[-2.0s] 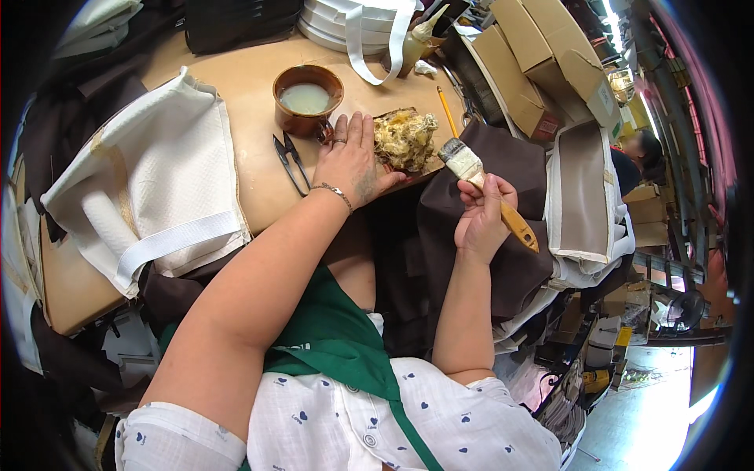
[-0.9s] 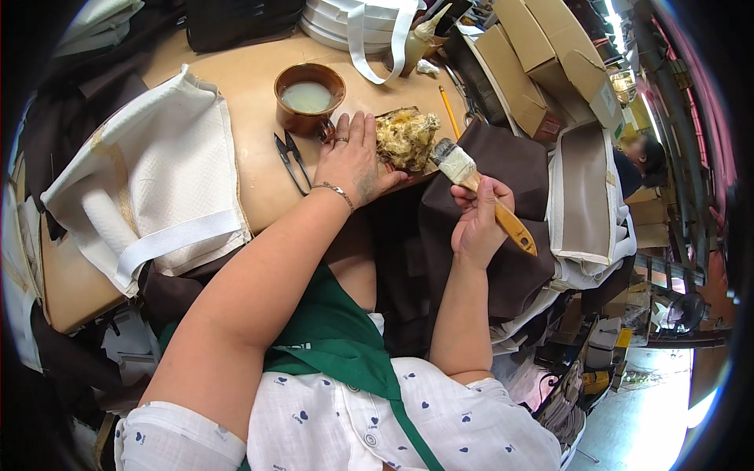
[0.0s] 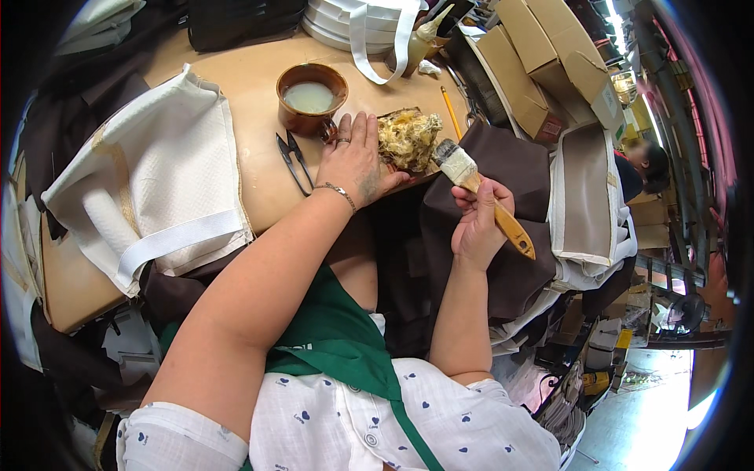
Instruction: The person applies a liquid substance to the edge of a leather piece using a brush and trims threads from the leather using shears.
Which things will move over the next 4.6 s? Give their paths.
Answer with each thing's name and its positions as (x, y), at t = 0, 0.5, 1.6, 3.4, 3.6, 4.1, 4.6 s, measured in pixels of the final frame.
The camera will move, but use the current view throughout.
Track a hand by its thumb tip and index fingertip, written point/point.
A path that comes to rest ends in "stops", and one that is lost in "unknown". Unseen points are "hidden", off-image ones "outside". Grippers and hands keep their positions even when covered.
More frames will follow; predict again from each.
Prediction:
wooden-handled brush: (481, 190) (479, 187) (493, 194) (475, 165) (451, 165) (492, 183) (485, 181)
dried glue lump on cardboard: (408, 140) (408, 140) (408, 140) (418, 130) (415, 125) stops
right hand: (489, 183)/(486, 181) (484, 180)/(484, 175) (514, 200)/(496, 186) (469, 150)/(468, 151) (445, 147)/(451, 148) (500, 174)/(496, 174) (497, 169)/(493, 171)

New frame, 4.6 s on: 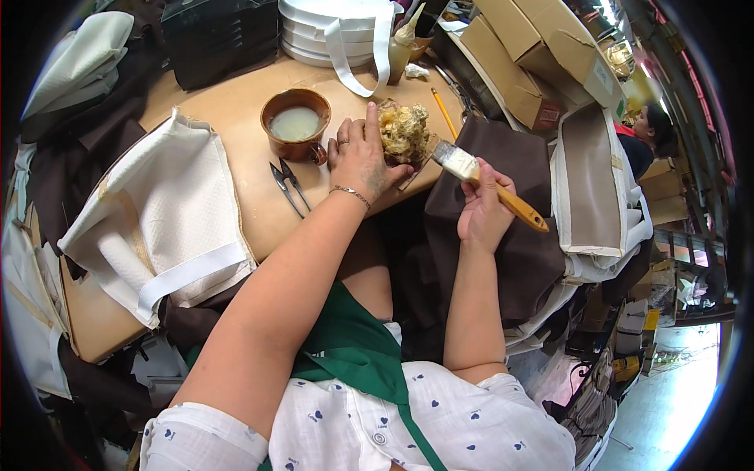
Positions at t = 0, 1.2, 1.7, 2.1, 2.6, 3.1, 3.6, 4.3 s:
wooden-handled brush: (484, 181) (457, 185) (442, 189) (552, 187) (498, 164) (304, 153) (346, 42) (535, 209)
left hand: (407, 172)/(370, 104) (394, 174)/(368, 104) (396, 173)/(368, 107) (390, 167)/(381, 116) (158, 225)/(160, 214) (234, 246)/(227, 215) (230, 249)/(224, 207) (361, 230)/(361, 192)
right hand: (495, 168)/(492, 169) (436, 171)/(453, 174) (430, 171)/(437, 179) (575, 179)/(552, 173) (530, 167)/(498, 155) (281, 166)/(283, 150) (310, 61)/(318, 56) (528, 193)/(536, 188)

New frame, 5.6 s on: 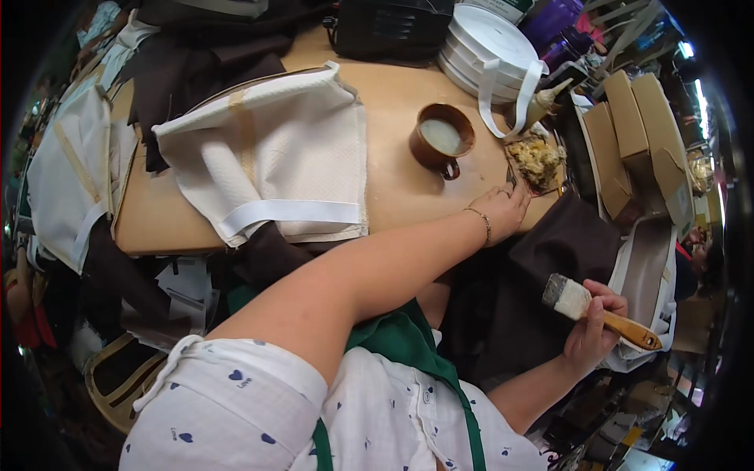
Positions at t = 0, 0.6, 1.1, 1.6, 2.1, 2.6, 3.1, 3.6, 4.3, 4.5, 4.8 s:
wooden-handled brush: (598, 313) (474, 98) (434, 104) (433, 98) (509, 79) (407, 116) (392, 136) (398, 121) (390, 123) (395, 114) (398, 119)
black thread shears: (511, 177) (509, 193) stops
left hand: (506, 217)/(511, 203) (329, 208)/(342, 163) (336, 201)/(348, 156) (342, 200)/(353, 156) (335, 203)/(341, 137) (323, 220)/(335, 146) (316, 225)/(329, 150) (315, 224)/(328, 151) unknown
right hand: (594, 296)/(597, 296) (450, 102)/(466, 107) (433, 122)/(442, 112) (457, 104)/(453, 99) (487, 57)/(493, 66) (380, 116)/(392, 121) (371, 136)/(381, 139) (371, 121)/(384, 125) (364, 127)/(373, 129) (371, 115)/(381, 119) (373, 121)/(383, 124)

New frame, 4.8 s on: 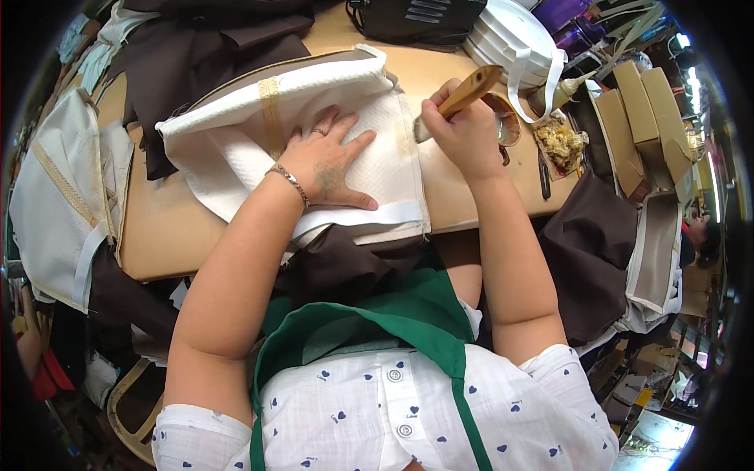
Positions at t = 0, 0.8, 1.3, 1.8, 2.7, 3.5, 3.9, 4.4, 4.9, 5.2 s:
wooden-handled brush: (451, 106) (468, 140) (543, 99) (485, 87) (495, 174) (485, 174) (462, 151) (468, 148) (469, 186) (463, 199)
right hand: (425, 107)/(435, 111) (437, 136)/(446, 140) (523, 89)/(535, 97) (483, 104)/(491, 96) (462, 164)/(474, 171) (455, 162)/(461, 167) (438, 149)/(445, 152) (444, 142)/(453, 147) (447, 179)/(455, 184) (444, 191)/(452, 195)

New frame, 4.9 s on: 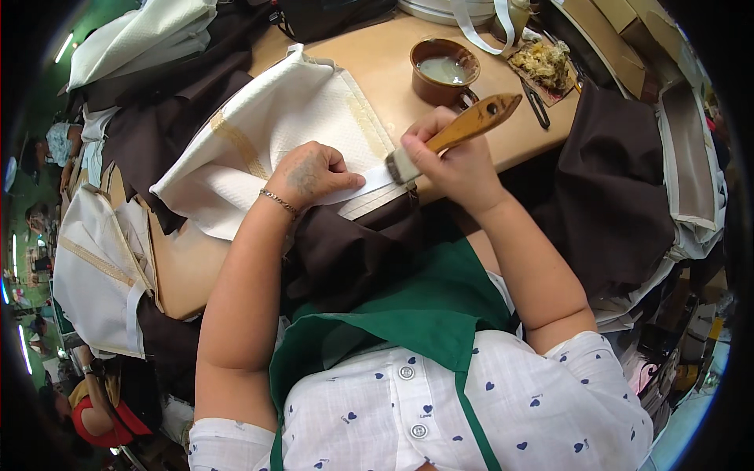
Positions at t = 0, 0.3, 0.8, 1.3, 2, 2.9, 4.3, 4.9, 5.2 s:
wooden-handled brush: (438, 142) (439, 159) (447, 140) (470, 142) (396, 105) (363, 77) (600, 174) (421, 111) (414, 114)
white leather bag with brown lining: (285, 144) (285, 144) (285, 144) (285, 144) (285, 144) (285, 144) (118, 234) (343, 234) (346, 245)
left hand: (362, 182)/(338, 183) (363, 181)/(338, 183) (363, 182)/(339, 184) (363, 183)/(339, 185) (364, 182)/(339, 184) (367, 182)/(341, 183) (74, 315)/(82, 295) (325, 339)/(336, 345) (362, 328)/(361, 321)
right hand: (411, 145)/(423, 147) (413, 158)/(426, 159) (418, 142)/(430, 145) (436, 143)/(444, 146) (377, 106)/(391, 104) (351, 84)/(370, 79) (599, 155)/(595, 163) (393, 124)/(404, 121) (392, 128)/(401, 122)

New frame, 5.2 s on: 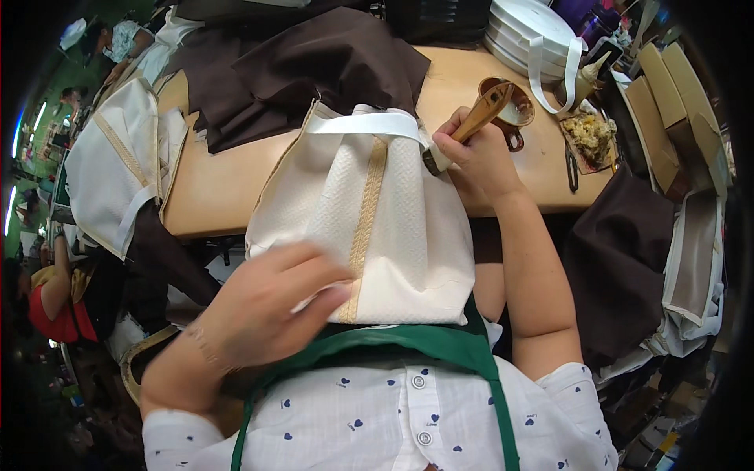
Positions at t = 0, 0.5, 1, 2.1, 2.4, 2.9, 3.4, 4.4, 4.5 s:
wooden-handled brush: (462, 133) (465, 137) (540, 96) (483, 74) (528, 42) (581, 107) (453, 118) (442, 98) (441, 97)
white leather bag with brown lining: (368, 214) (362, 218) (361, 212) (333, 202) stops
left hand: (354, 295)/(355, 289) (370, 180)/(368, 172) (397, 174)/(404, 153) (416, 179)/(414, 150) (417, 176)/(415, 149) (395, 178)/(396, 149) (397, 175)/(395, 152) (396, 148)/(392, 136) (396, 102)/(394, 90)
right hand: (439, 138)/(448, 137) (443, 138)/(454, 139) (513, 80)/(523, 90) (493, 92)/(493, 80) (533, 52)/(532, 47) (572, 88)/(570, 87) (436, 121)/(438, 121) (424, 99)/(432, 100) (424, 99)/(432, 100)

